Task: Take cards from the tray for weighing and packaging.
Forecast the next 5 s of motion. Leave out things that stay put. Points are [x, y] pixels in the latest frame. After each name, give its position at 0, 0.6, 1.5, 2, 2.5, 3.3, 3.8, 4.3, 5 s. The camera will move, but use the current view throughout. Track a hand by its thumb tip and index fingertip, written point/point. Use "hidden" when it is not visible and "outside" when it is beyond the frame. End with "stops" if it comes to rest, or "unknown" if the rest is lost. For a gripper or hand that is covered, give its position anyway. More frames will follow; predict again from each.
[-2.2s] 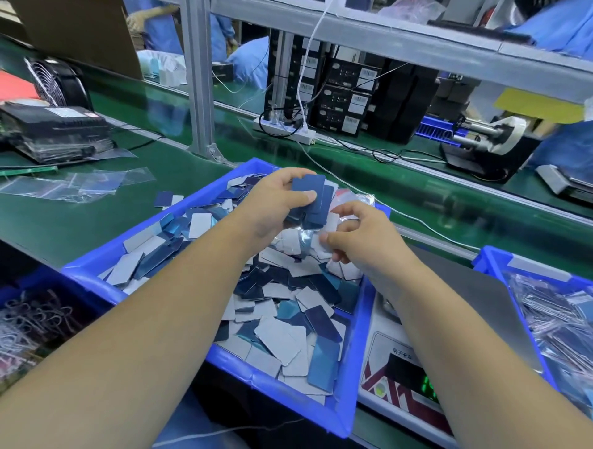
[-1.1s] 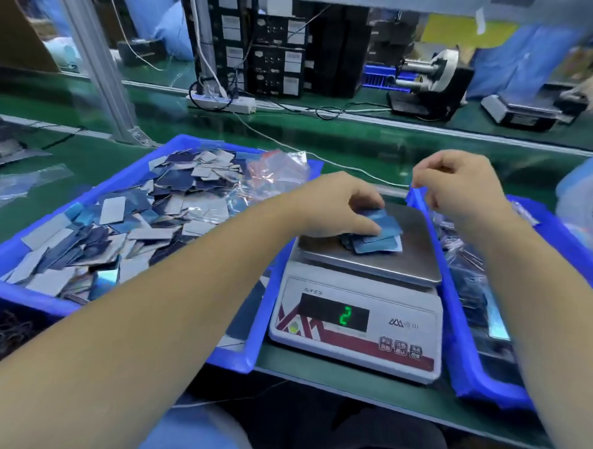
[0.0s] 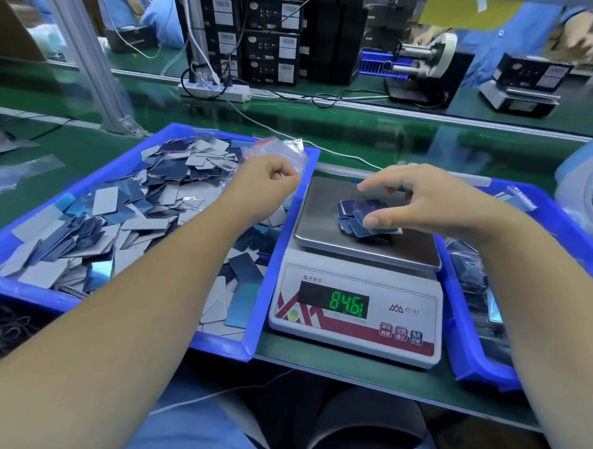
stack of blue and white cards: [361, 218] [365, 213] [372, 217] [372, 217] [365, 215] [380, 209] [368, 190] [360, 188] [358, 197]
single blue card: hidden hidden [370, 170] [257, 187] hidden hidden hidden hidden hidden
left hand: [293, 179]/[297, 185] [294, 181]/[298, 187] [374, 193]/[369, 152] [264, 165]/[269, 174] [348, 195]/[360, 177] [370, 236]/[367, 205] [355, 215]/[378, 167] [345, 180]/[361, 167] [337, 183]/[354, 186]
right hand: [367, 223]/[353, 190] [364, 228]/[358, 194] [379, 169]/[376, 160] [379, 192]/[384, 189] [374, 219]/[374, 204] [372, 225]/[386, 194] [354, 215]/[365, 180] [355, 212]/[363, 194] [353, 216]/[361, 182]

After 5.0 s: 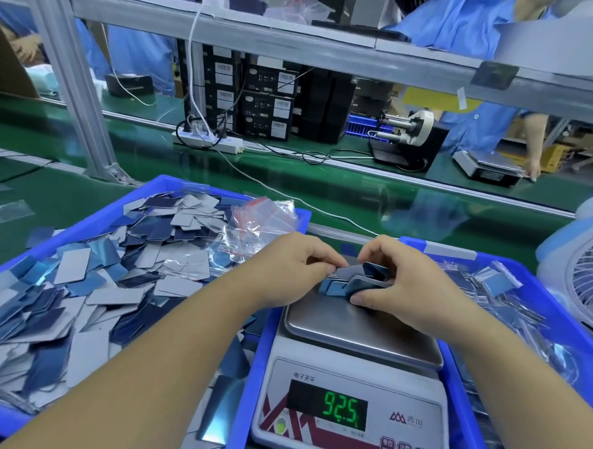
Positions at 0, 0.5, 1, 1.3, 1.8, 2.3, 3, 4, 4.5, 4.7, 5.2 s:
stack of blue and white cards: [354, 280] [360, 280] [351, 279] [367, 279] [364, 276] [361, 286] [357, 279] [362, 281] [363, 259] [382, 242] [378, 248]
small clear zip bag: hidden hidden hidden hidden hidden hidden hidden [268, 245] [285, 203] [337, 232] [342, 252]
shiny blue card: hidden hidden hidden hidden [377, 271] [400, 241] hidden hidden hidden hidden hidden
left hand: [331, 261]/[349, 266] [351, 260]/[363, 263] [322, 258]/[351, 245] [353, 297]/[386, 230] [345, 283]/[360, 259] [351, 285]/[363, 253] [352, 279]/[357, 255] [261, 256]/[248, 259] [279, 221]/[284, 227] [309, 235]/[316, 234] [317, 236]/[333, 222]
right hand: [348, 297]/[357, 263] [346, 298]/[356, 278] [347, 295]/[359, 278] [349, 295]/[355, 279] [353, 290]/[357, 273] [417, 226]/[411, 217] [355, 295]/[353, 280] [355, 289]/[354, 283] [354, 269]/[354, 260] [377, 250]/[356, 240] [369, 262]/[363, 251]

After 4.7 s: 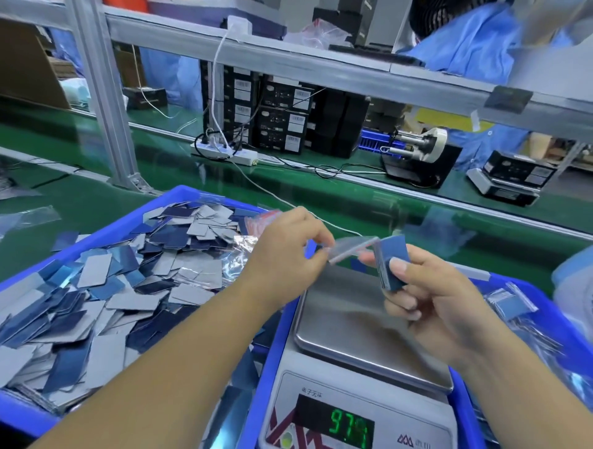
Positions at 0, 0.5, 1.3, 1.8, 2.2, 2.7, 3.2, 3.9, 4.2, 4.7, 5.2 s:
stack of blue and white cards: [393, 261] [388, 267] [378, 272] [371, 298] [371, 298] [365, 270] [370, 263] [360, 276] [365, 278] [353, 255] [340, 246]
small clear zip bag: [348, 248] [353, 268] [338, 253] [316, 239] [310, 238] [326, 244] [331, 245] [329, 248] [339, 241] [340, 238] [336, 238]
left hand: [321, 250]/[328, 249] [329, 252]/[344, 239] [350, 288]/[351, 293] [335, 261]/[332, 265] [337, 236]/[317, 263] [350, 238]/[338, 262] [346, 246]/[351, 262] [358, 260]/[364, 260] [365, 268]/[368, 273] [372, 263]/[357, 269] [375, 267]/[369, 273]
right hand: [387, 268]/[367, 258] [379, 280]/[373, 269] [374, 287]/[366, 270] [363, 308]/[360, 297] [365, 299]/[359, 295] [364, 276]/[353, 261] [363, 270]/[359, 253] [357, 283]/[362, 256] [354, 285]/[369, 257] [357, 280]/[363, 265] [366, 275]/[363, 265]

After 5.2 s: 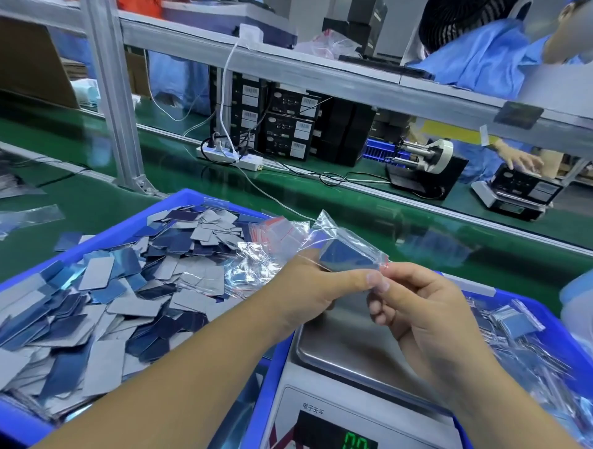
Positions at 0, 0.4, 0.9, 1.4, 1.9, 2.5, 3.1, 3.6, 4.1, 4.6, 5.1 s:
stack of blue and white cards: [347, 259] [340, 265] [363, 291] [361, 306] [364, 307] [361, 312] [360, 316] [364, 318] [363, 317] [563, 303] hidden
small clear zip bag: [343, 250] [343, 257] [365, 282] [362, 294] [364, 296] [361, 303] [360, 308] [365, 309] [364, 308] [568, 292] hidden
left hand: [382, 282]/[376, 287] [378, 285]/[381, 286] [367, 296]/[376, 275] [364, 278]/[366, 275] [360, 278]/[353, 276] [368, 284]/[368, 287] [367, 288]/[367, 288] [360, 291]/[354, 289] [366, 291]/[362, 288] [309, 253]/[322, 262] [326, 252]/[339, 267]
right hand: [373, 290]/[370, 280] [381, 279]/[369, 276] [381, 279]/[382, 269] [382, 284]/[387, 286] [388, 283]/[419, 276] [381, 287]/[391, 279] [375, 291]/[392, 285] [376, 297]/[383, 289] [378, 290]/[388, 297] outside [530, 339]/[531, 360]

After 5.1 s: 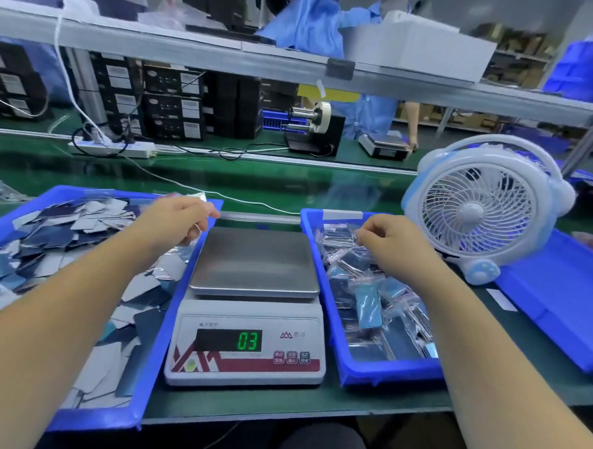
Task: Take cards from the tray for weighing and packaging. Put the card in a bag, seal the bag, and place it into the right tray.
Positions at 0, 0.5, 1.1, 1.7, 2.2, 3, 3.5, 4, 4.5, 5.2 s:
bunch of white and blue cards: hidden hidden hidden [126, 280] [113, 294] [132, 325] [128, 335] [121, 333] [116, 297] [242, 249]
left hand: [206, 208]/[219, 216] [37, 213]/[48, 222] [74, 213]/[78, 234] [82, 217]/[91, 233] [89, 222]/[88, 241] [93, 225]/[99, 239] [101, 230]/[103, 248] [109, 235]/[107, 250] [102, 230]/[103, 244] [179, 216]/[183, 222]
right hand: [359, 231]/[361, 244] [144, 265]/[149, 270] [114, 320]/[91, 278] [130, 280]/[115, 272] [105, 299]/[75, 295] [114, 341]/[116, 298] [107, 354]/[117, 303] [112, 351]/[112, 310] [103, 307]/[109, 280] [227, 249]/[235, 238]

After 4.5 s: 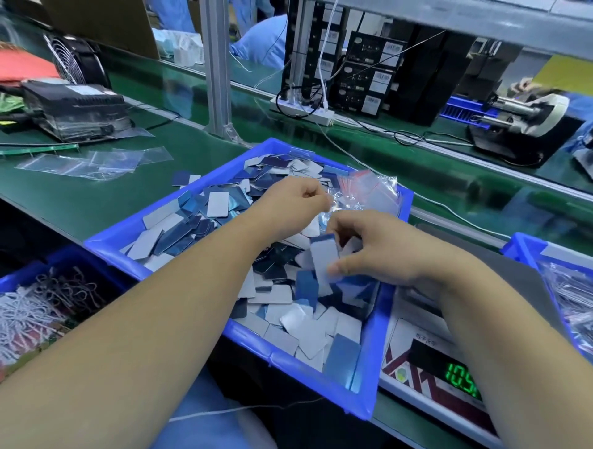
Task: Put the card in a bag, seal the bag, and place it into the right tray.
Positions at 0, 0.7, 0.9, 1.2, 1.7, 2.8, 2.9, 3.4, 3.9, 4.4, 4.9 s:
bunch of white and blue cards: [335, 267] [474, 265] [481, 272] [477, 285] [475, 278] stops
dark blue card: hidden hidden hidden hidden hidden hidden hidden [363, 290] [476, 239] [472, 266] [472, 266]
left hand: [330, 195]/[328, 209] [431, 209]/[427, 215] [485, 240]/[487, 227] [478, 247]/[491, 247] [422, 217]/[430, 224] [415, 209]/[399, 221] [382, 213]/[371, 220] [366, 312]/[349, 279] [477, 236]/[477, 226] [464, 236]/[469, 233] [470, 243]/[461, 224]
right hand: [326, 273]/[339, 249] [456, 260]/[471, 251] [463, 259]/[475, 257] [460, 261]/[473, 271] [481, 247]/[481, 238] [487, 265]/[493, 255] [491, 263]/[496, 255] [485, 259]/[490, 260] [493, 254]/[498, 258] [496, 254]/[501, 258] [485, 259]/[493, 259]

